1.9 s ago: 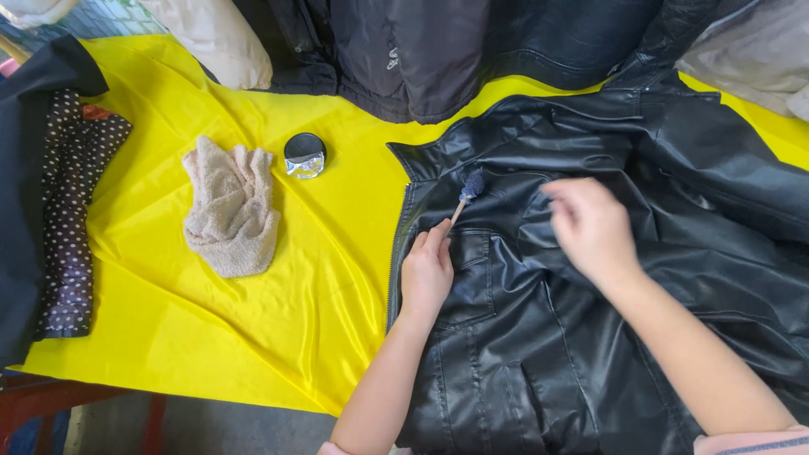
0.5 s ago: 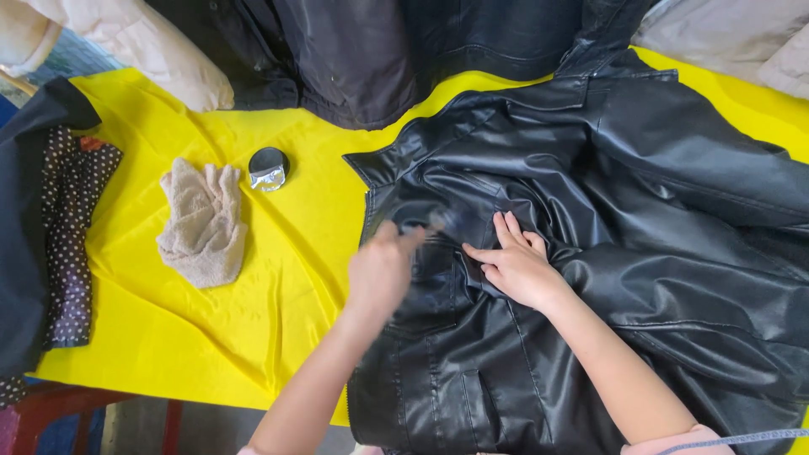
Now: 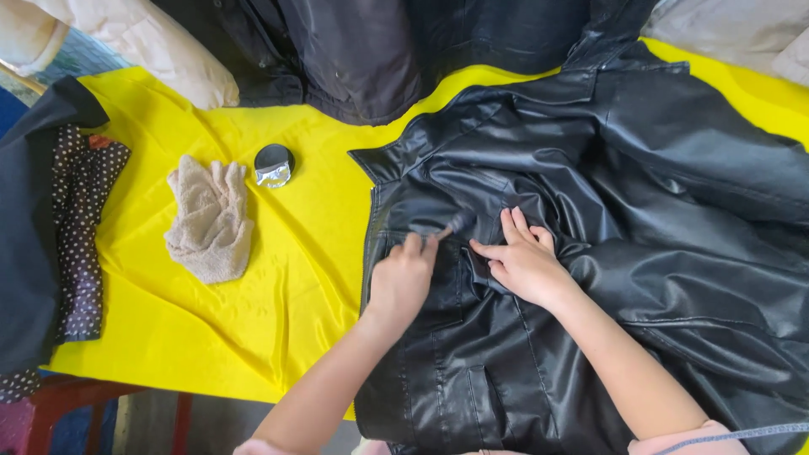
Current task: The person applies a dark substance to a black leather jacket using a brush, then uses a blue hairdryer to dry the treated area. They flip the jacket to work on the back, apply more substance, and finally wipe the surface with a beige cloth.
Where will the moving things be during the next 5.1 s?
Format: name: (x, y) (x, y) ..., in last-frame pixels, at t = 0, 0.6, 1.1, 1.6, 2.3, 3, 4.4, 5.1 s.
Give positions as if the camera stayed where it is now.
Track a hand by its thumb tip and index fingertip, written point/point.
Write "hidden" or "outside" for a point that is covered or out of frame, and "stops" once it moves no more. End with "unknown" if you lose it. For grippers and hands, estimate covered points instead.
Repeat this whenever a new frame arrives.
wooden-handled brush with dark tip: (444, 234) (381, 186) (243, 179) (248, 177) (440, 236) (464, 243) (455, 252) (437, 242)
left hand: (420, 244)/(427, 236) (360, 209)/(370, 192) (236, 193)/(240, 184) (242, 194)/(248, 181) (411, 252)/(426, 243) (447, 253)/(451, 251) (438, 262)/(438, 258) (422, 248)/(423, 245)
right hand: (493, 262)/(477, 248) (495, 260)/(478, 244) (491, 265)/(472, 247) (491, 265)/(472, 247) (475, 269)/(465, 254) stops

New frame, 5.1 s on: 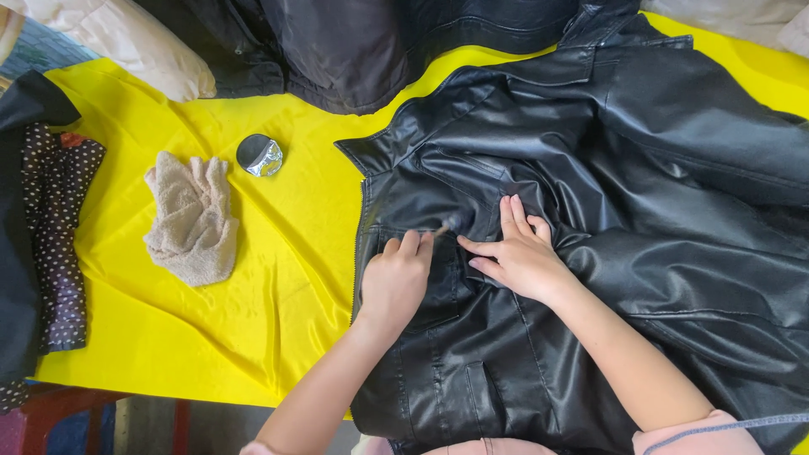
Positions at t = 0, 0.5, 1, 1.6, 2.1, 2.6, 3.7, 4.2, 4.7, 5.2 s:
wooden-handled brush with dark tip: (437, 234) (450, 224) (449, 200) (472, 204) (479, 224) (419, 185) (382, 227) (335, 213) (230, 167) (239, 162)
left hand: (422, 240)/(423, 237) (440, 234)/(438, 236) (440, 216)/(438, 214) (464, 225)/(460, 230) (460, 239)/(458, 239) (403, 204)/(413, 193) (362, 253)/(369, 237) (323, 241)/(325, 218) (222, 196)/(220, 172) (230, 182)/(238, 167)
right hand: (472, 260)/(464, 247) (474, 261)/(467, 246) (475, 258)/(469, 243) (483, 260)/(482, 254) (479, 259)/(475, 248) (476, 258)/(468, 243) (479, 273)/(467, 262) (479, 265)/(462, 245) stops

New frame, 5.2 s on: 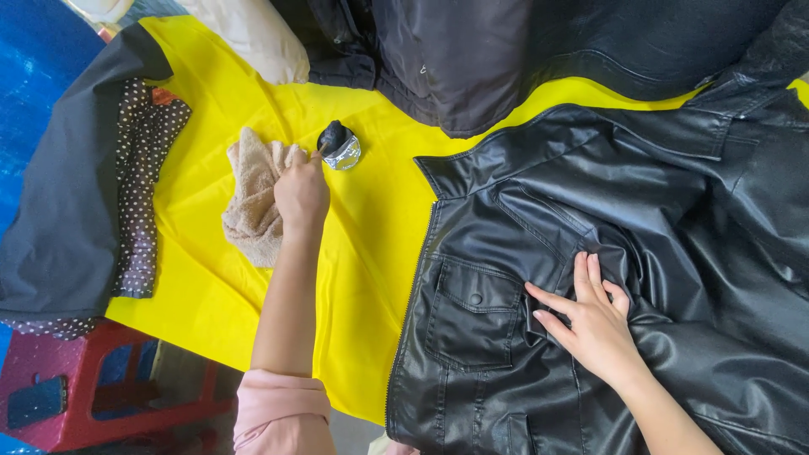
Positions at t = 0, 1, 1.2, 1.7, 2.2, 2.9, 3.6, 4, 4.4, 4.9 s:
wooden-handled brush with dark tip: (319, 154) (535, 291) (493, 244) (480, 247) (529, 287) (505, 242) (500, 260) (273, 288) stops
beige cloth: (257, 198) (257, 198) (257, 198) (257, 198) (257, 198) (257, 198) (257, 198) (257, 198) (170, 170) (302, 189)
left hand: (307, 172)/(316, 158) (504, 298)/(521, 291) (478, 261)/(491, 252) (469, 269)/(484, 259) (503, 286)/(519, 278) (492, 262)/(505, 254) (470, 278)/(488, 265) (292, 270)/(272, 241) (135, 190)/(127, 185) (226, 218)/(213, 191)

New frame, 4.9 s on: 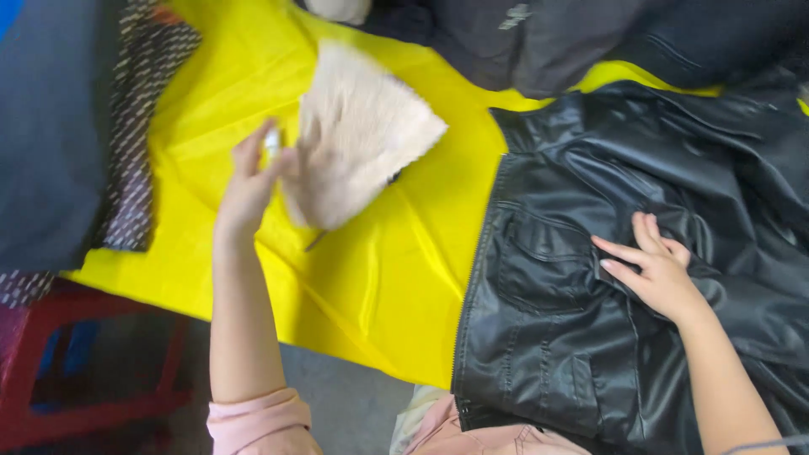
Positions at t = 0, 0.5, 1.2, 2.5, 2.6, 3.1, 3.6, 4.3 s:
beige cloth: (354, 136) (350, 153) stops
small white spray bottle: (272, 140) (231, 121) (647, 277) (521, 219) (516, 222) (507, 229) (559, 255) (640, 312)
left hand: (285, 153)/(264, 123) (260, 148)/(248, 139) (644, 295)/(631, 293) (529, 228)/(536, 201) (525, 230)/(532, 203) (512, 240)/(522, 213) (558, 262)/(576, 236) (640, 317)/(647, 267)
right hand: (611, 265)/(595, 244) (632, 251)/(621, 232) (672, 240)/(690, 251) outside outside outside unknown

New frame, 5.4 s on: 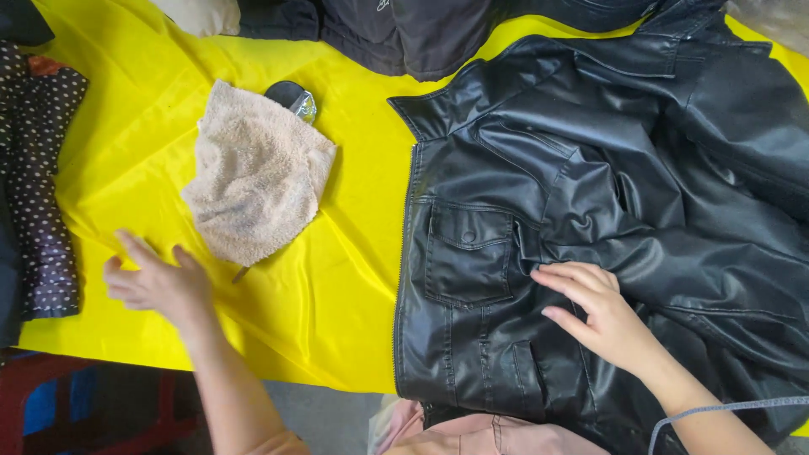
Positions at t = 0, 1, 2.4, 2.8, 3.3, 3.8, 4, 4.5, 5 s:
wooden-handled brush with dark tip: (240, 274) (240, 274) (240, 274) (298, 238) (259, 138) (267, 145) stops
beige cloth: (258, 173) (263, 250) (406, 348) (399, 314) (399, 314) (393, 304) (333, 293) (390, 214) (381, 212)
left hand: (192, 248)/(123, 238) (201, 304)/(200, 240) (340, 323)/(338, 306) (303, 253)/(293, 232) (256, 154)/(253, 136) (420, 350)/(446, 322) (303, 309)/(308, 309) (462, 231)/(461, 201) (438, 207)/(440, 174)
right hand: (549, 310)/(535, 280) (486, 307)/(479, 260) (486, 305)/(473, 267) (483, 310)/(470, 269) (484, 309)/(471, 269) (484, 307)/(472, 268) (484, 307)/(472, 268) (480, 328)/(476, 274) (479, 330)/(474, 275)

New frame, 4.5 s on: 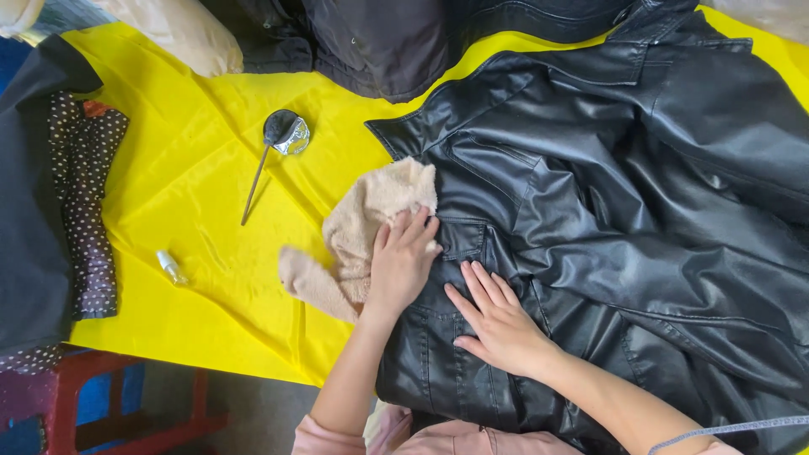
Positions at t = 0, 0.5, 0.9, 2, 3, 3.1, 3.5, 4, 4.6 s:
beige cloth: (369, 231) (361, 229) (355, 231) (363, 236) (396, 245) (396, 245) (389, 245) (410, 242) (356, 211)
left hand: (437, 247)/(433, 217) (413, 224)/(411, 194) (391, 202)/(397, 210) (413, 252)/(415, 239) (455, 255)/(460, 227) (472, 254)/(481, 230) (431, 231)/(428, 254) (477, 233)/(484, 224) (362, 233)/(369, 229)
right hand: (455, 339)/(447, 287) (455, 342)/(446, 288) (454, 344)/(444, 289) (496, 292)/(477, 273) (496, 279)/(524, 214) (495, 281)/(524, 213) (493, 280)/(524, 214) (495, 278)/(530, 216) (476, 277)/(474, 235)

